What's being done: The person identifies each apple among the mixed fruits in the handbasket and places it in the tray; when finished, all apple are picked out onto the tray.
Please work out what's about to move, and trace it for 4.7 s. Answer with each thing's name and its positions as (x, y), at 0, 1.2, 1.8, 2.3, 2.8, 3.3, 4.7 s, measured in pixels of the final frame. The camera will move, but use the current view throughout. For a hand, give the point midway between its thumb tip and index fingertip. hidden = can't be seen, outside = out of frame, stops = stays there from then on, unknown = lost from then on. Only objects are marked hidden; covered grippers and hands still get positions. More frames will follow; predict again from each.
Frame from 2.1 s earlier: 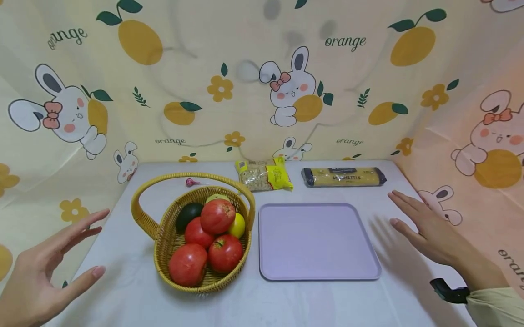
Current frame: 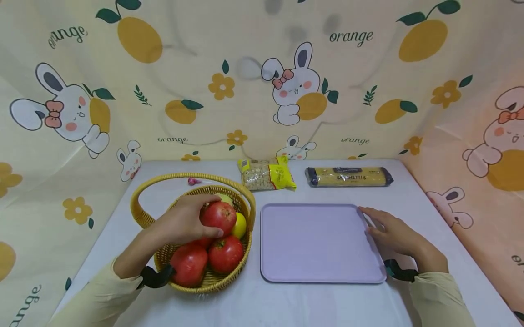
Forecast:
red apple: (219, 218) (324, 200) (349, 206) (342, 217) stops
left hand: (227, 215) (332, 200) (358, 204) (348, 214) (347, 218) (354, 210) (208, 224)

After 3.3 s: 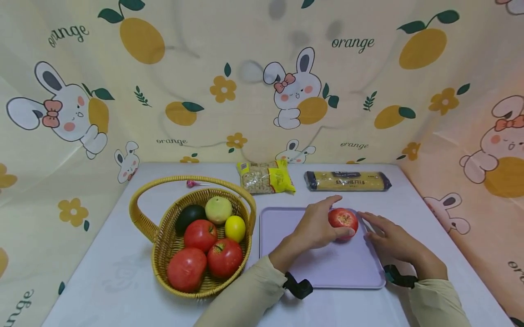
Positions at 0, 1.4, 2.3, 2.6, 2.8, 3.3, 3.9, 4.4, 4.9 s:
red apple: (200, 235) (200, 235) (203, 233) (202, 225) (202, 227) (204, 227) (271, 248) (345, 248) (370, 252)
left hand: (354, 215) (208, 227) (216, 231) (214, 224) (214, 224) (216, 225) (280, 244) (354, 244) (379, 247)

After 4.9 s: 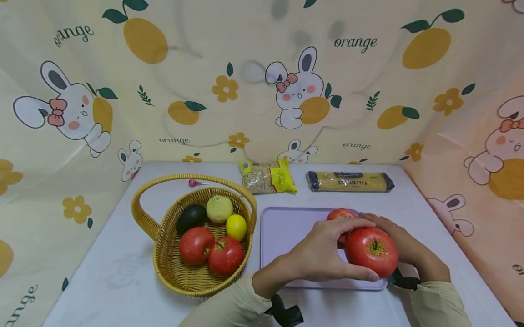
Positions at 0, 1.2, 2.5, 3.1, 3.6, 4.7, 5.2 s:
red apple: (371, 253) (353, 260) stops
red apple: (196, 246) (196, 246) (196, 246) (196, 246) (196, 246) (197, 241) (210, 238)
left hand: (380, 248) (362, 256) (345, 264) (245, 252) (210, 243) (210, 240) (224, 238)

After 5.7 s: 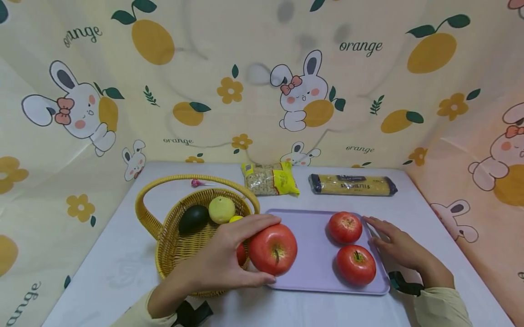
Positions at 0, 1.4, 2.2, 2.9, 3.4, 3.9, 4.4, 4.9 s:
red apple: (273, 249) (323, 214) (311, 223) stops
left hand: (283, 249) (333, 209) (320, 219) (322, 219) (336, 214) (338, 233) (267, 247) (222, 243)

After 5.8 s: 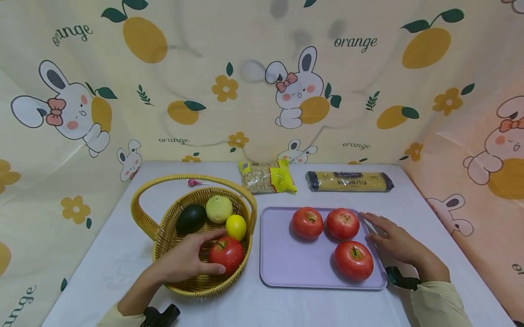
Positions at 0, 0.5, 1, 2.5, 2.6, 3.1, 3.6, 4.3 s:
red apple: (226, 255) (226, 255) (226, 255) (234, 252) (241, 254) (282, 250) (318, 251) (328, 260)
left hand: (232, 249) (236, 251) (236, 252) (246, 250) (253, 251) (295, 250) (331, 250) (342, 258)

